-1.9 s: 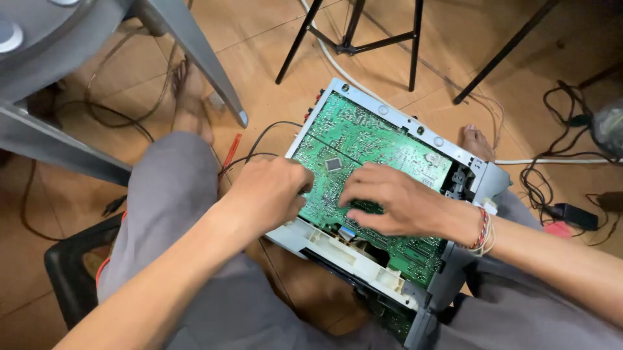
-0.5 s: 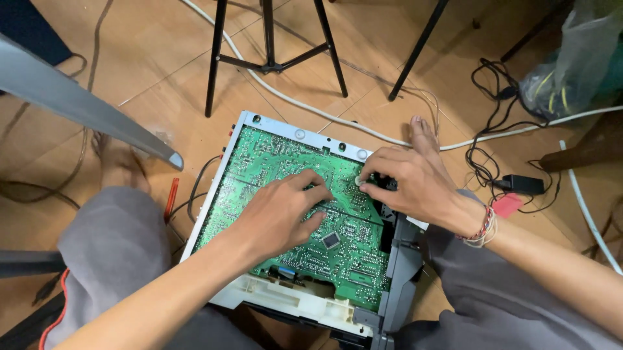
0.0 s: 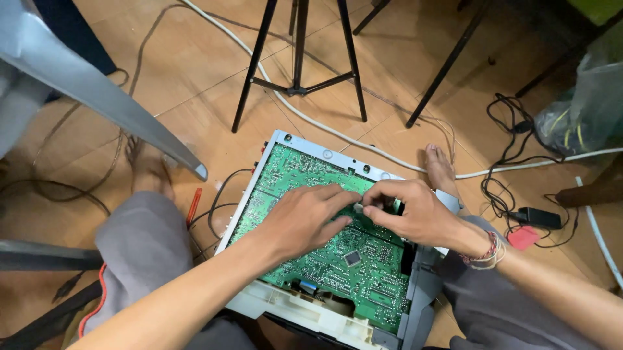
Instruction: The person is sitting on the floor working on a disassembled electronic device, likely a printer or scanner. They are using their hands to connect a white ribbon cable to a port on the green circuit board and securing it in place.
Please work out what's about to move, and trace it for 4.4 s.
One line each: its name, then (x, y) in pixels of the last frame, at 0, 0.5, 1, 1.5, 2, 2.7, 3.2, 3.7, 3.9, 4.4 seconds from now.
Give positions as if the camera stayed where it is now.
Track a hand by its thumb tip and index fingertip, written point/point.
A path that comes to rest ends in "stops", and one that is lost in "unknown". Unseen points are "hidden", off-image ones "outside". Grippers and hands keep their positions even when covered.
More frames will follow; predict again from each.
small round white plastic part: (358, 207) (354, 207) (354, 210) (357, 216) (360, 207) (361, 206) (362, 209) (364, 215) (373, 220) (386, 220)
left hand: (345, 218)/(357, 198) (346, 206)/(347, 198) (347, 202)/(350, 203) (350, 201)/(345, 206) (349, 203)/(343, 205) (349, 207)/(340, 209) (350, 211)/(337, 218) (354, 208)/(347, 213) (361, 215)/(353, 218) (368, 224)/(371, 215)
right hand: (368, 211)/(366, 209) (363, 207)/(357, 201) (363, 219)/(360, 199) (361, 224)/(356, 204) (369, 206)/(360, 198) (368, 204)/(358, 205) (368, 209)/(360, 214) (369, 220)/(364, 210) (372, 228)/(367, 213) (387, 223)/(387, 216)

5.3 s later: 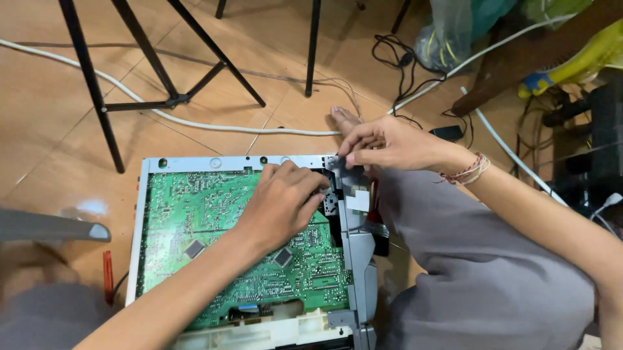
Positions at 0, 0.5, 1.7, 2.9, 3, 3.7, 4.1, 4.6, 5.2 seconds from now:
small round white plastic part: (341, 158) (339, 158) (325, 185) (327, 183) (326, 182) hidden hidden hidden hidden
left hand: (320, 195)/(324, 191) (315, 193)/(319, 188) (312, 187)/(319, 183) (319, 185)/(322, 184) (318, 190)/(322, 180) (323, 181)/(317, 184) (317, 182)/(318, 185) (315, 184)/(318, 188) (317, 188)/(320, 187)
right hand: (354, 161)/(344, 157) (350, 160)/(340, 157) (342, 188)/(336, 181) (351, 174)/(346, 172) (353, 180)/(350, 178) (324, 236)/(337, 193) (322, 237)/(339, 198) (322, 243)/(340, 203) (319, 243)/(338, 202)

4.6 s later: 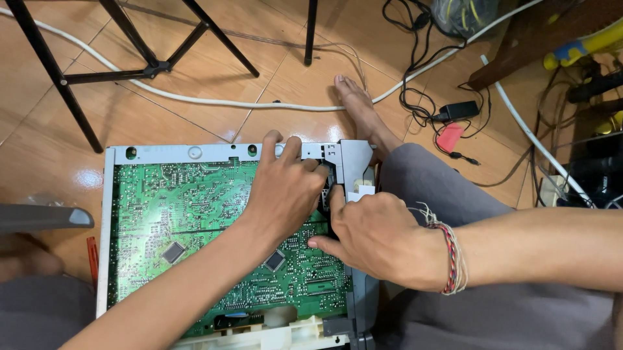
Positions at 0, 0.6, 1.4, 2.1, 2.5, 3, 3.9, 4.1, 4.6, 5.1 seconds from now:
left hand: (312, 171)/(316, 176) (314, 175)/(317, 174) (316, 175)/(319, 176) (309, 171)/(317, 169) (308, 175)/(316, 170) (307, 172)/(315, 171) (314, 169)/(317, 173) (313, 168)/(316, 173) (318, 176)/(307, 186) (316, 177)/(309, 182)
right hand: (319, 238)/(340, 192) (316, 236)/(338, 189) (317, 236)/(338, 191) (318, 236)/(344, 196) (313, 238)/(349, 208) (317, 236)/(341, 193) (317, 235)/(339, 194) (318, 235)/(340, 194) (314, 238)/(358, 235) (313, 238)/(349, 210)

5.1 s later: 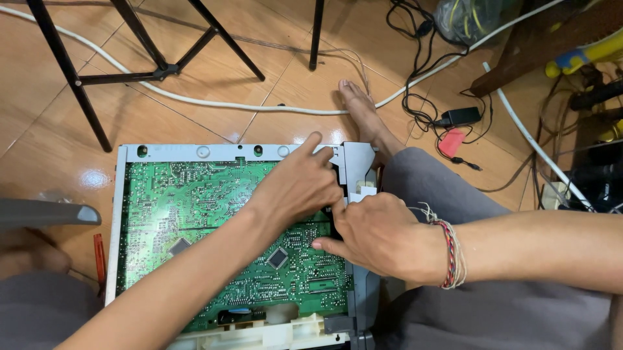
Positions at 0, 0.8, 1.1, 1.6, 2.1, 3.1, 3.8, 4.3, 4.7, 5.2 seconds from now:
left hand: (320, 179)/(314, 185) (316, 199)/(318, 179) (316, 198)/(321, 177) (319, 197)/(319, 180) (317, 196)/(317, 177) (317, 203)/(320, 175) (329, 203)/(313, 184) stops
right hand: (318, 239)/(353, 212) (319, 239)/(339, 193) (320, 239)/(340, 193) (318, 242)/(338, 194) (316, 241)/(338, 194) (349, 160)/(341, 144) (344, 153)/(333, 149) stops

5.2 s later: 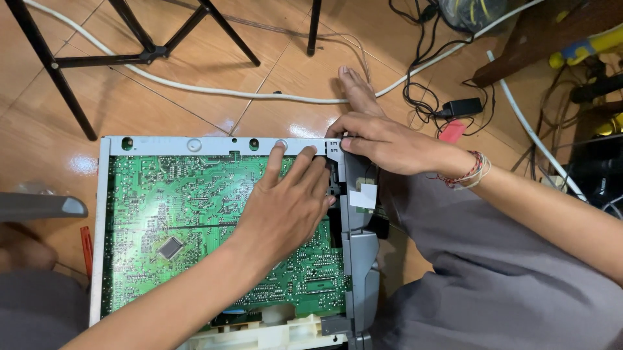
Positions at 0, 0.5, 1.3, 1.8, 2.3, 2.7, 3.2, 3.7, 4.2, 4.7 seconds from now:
left hand: (329, 195)/(316, 168) (324, 191)/(310, 173) (322, 175)/(313, 171) (319, 170)/(317, 171) (315, 166)/(318, 168) (321, 167)/(319, 169) (324, 167)/(319, 170) (324, 167)/(325, 169) (311, 178)/(311, 165) (309, 178)/(305, 172)
right hand: (348, 141)/(333, 135) (348, 140)/(333, 138) (350, 142)/(335, 133) (349, 141)/(338, 135) (350, 142)/(337, 137) (349, 140)/(339, 136) (349, 138)/(339, 131) (350, 141)/(335, 137) (358, 178)/(355, 157) (333, 214)/(347, 185)

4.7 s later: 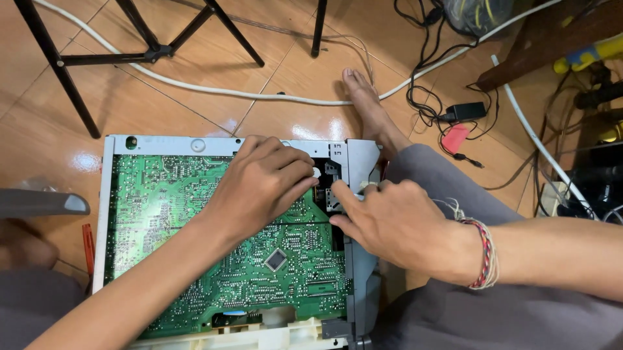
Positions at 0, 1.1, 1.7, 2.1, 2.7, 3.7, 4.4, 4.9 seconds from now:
left hand: (312, 178)/(308, 173) (312, 178)/(311, 171) (309, 180)/(311, 173) (322, 178)/(319, 170) (325, 181)/(320, 176) (328, 178)/(323, 169) (327, 176)/(321, 172) (326, 179)/(322, 181)
right hand: (336, 215)/(350, 187) (350, 211)/(341, 178) (348, 214)/(347, 167) (348, 213)/(351, 169) (350, 211)/(363, 184) (348, 211)/(366, 178) (348, 211)/(361, 175) (345, 215)/(359, 177)

